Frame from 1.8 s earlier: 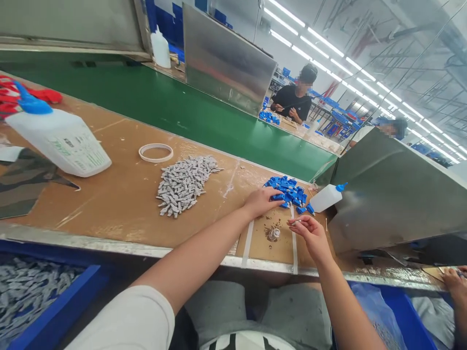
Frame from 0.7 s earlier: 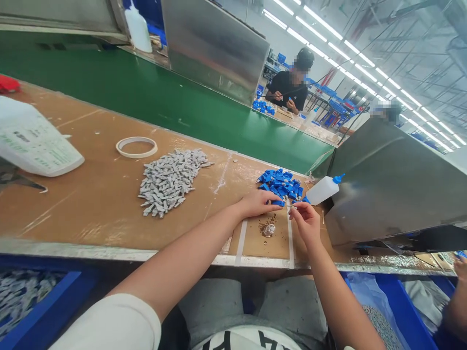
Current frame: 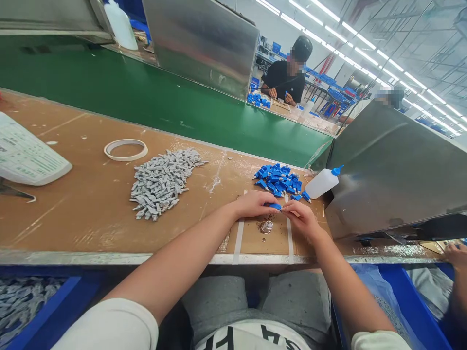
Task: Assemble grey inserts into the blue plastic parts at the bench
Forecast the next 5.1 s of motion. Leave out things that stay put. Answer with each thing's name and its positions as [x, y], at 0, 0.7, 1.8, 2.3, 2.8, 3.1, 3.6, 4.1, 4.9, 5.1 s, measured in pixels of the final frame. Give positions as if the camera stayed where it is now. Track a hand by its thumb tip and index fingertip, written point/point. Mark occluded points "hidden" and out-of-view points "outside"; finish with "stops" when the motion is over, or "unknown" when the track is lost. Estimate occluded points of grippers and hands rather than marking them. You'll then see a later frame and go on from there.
blue plastic part: [275, 207] [261, 199] [247, 182] hidden hidden hidden hidden hidden hidden hidden
small grey insert: [283, 209] [270, 200] [256, 182] hidden hidden hidden hidden hidden hidden hidden
blue plastic part: hidden hidden hidden hidden hidden hidden [266, 181] [268, 186] [272, 193] [267, 197]
small grey insert: hidden hidden hidden [201, 161] [213, 147] [274, 197] [270, 223] [267, 225] [286, 196] [284, 195]
left hand: [278, 211]/[278, 210] [244, 161]/[254, 162] [228, 162]/[229, 165] unknown
right hand: [285, 212]/[282, 213] [270, 201]/[277, 211] [256, 186]/[261, 194] [208, 160]/[206, 162] [218, 153]/[212, 150] [272, 199]/[274, 194] [278, 225]/[273, 225] [273, 226]/[266, 227] [290, 197]/[289, 196] [287, 195]/[286, 195]

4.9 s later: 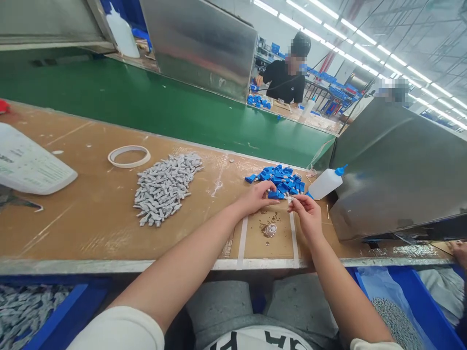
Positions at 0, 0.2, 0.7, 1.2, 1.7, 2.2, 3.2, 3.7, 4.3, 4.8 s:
blue plastic part: [275, 195] [270, 199] [269, 201] [269, 204] [266, 205] [263, 207] [253, 180] hidden hidden hidden
small grey insert: [289, 198] [287, 197] [281, 199] [277, 202] [275, 207] [271, 208] hidden hidden hidden hidden
small grey insert: hidden hidden hidden hidden hidden hidden hidden hidden [276, 191] [279, 227]
left hand: [279, 202]/[274, 194] [273, 202]/[271, 196] [268, 203]/[268, 197] [266, 207]/[268, 200] [264, 171]/[264, 175] [266, 175]/[265, 181] [234, 159]/[229, 157] [264, 170]/[259, 161] [273, 173]/[272, 175] [286, 186]/[286, 183]
right hand: [293, 199]/[292, 198] [290, 197]/[289, 198] [285, 199]/[283, 201] [277, 203]/[275, 203] [277, 205]/[279, 214] [271, 208]/[275, 217] [260, 177]/[267, 181] [188, 198]/[187, 200] [272, 197]/[272, 191] [279, 230]/[277, 226]

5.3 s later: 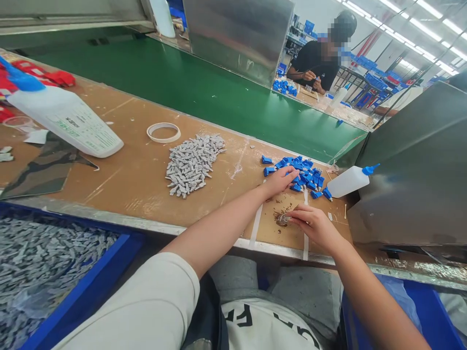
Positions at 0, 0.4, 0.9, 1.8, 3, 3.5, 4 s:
small white glue bottle with blue nozzle: [348, 181] [348, 181] [348, 181] [348, 181] [325, 219] [313, 226] [317, 223]
blue plastic part: [295, 180] [295, 184] [295, 187] [297, 189] hidden hidden hidden
small grey insert: [287, 216] [307, 195] [301, 188] hidden hidden hidden hidden
left hand: [303, 172]/[297, 178] [299, 175]/[294, 183] [298, 178]/[294, 185] [301, 182]/[296, 189] [271, 139]/[265, 152] stops
right hand: [290, 219]/[283, 219] [308, 197]/[303, 198] [302, 190]/[297, 192] [300, 193]/[297, 201] [327, 231]/[325, 206] [323, 235]/[312, 215] [320, 234]/[314, 212]

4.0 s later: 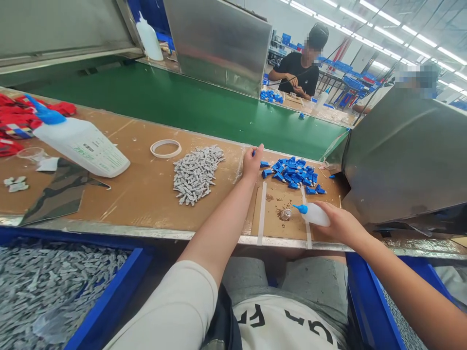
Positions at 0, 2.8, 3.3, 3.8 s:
small white glue bottle with blue nozzle: [315, 214] [336, 173] stops

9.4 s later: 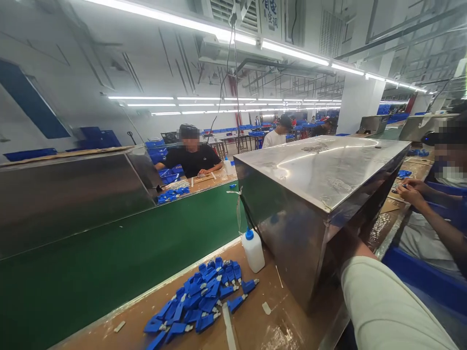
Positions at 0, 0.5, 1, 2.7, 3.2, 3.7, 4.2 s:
handful of blue plastic parts: hidden hidden [395, 329] outside outside stops

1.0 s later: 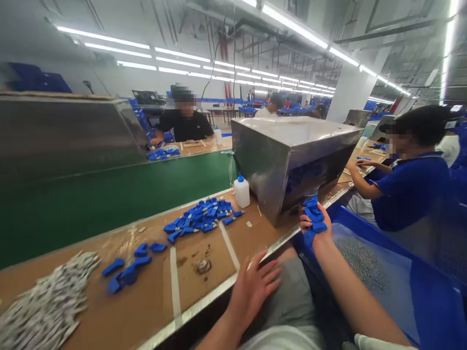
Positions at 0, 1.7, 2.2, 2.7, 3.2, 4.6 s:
handful of blue plastic parts: [314, 218] [130, 276] stops
blue plastic part: hidden hidden hidden [113, 332] [96, 323] [196, 235]
small grey insert: hidden hidden hidden [74, 284] [204, 258] [206, 226]
right hand: [314, 200]/[309, 209] [114, 262]/[121, 261] [83, 309]/[82, 313] [78, 297]/[67, 291] [204, 260]/[207, 254] [204, 226]/[209, 225]

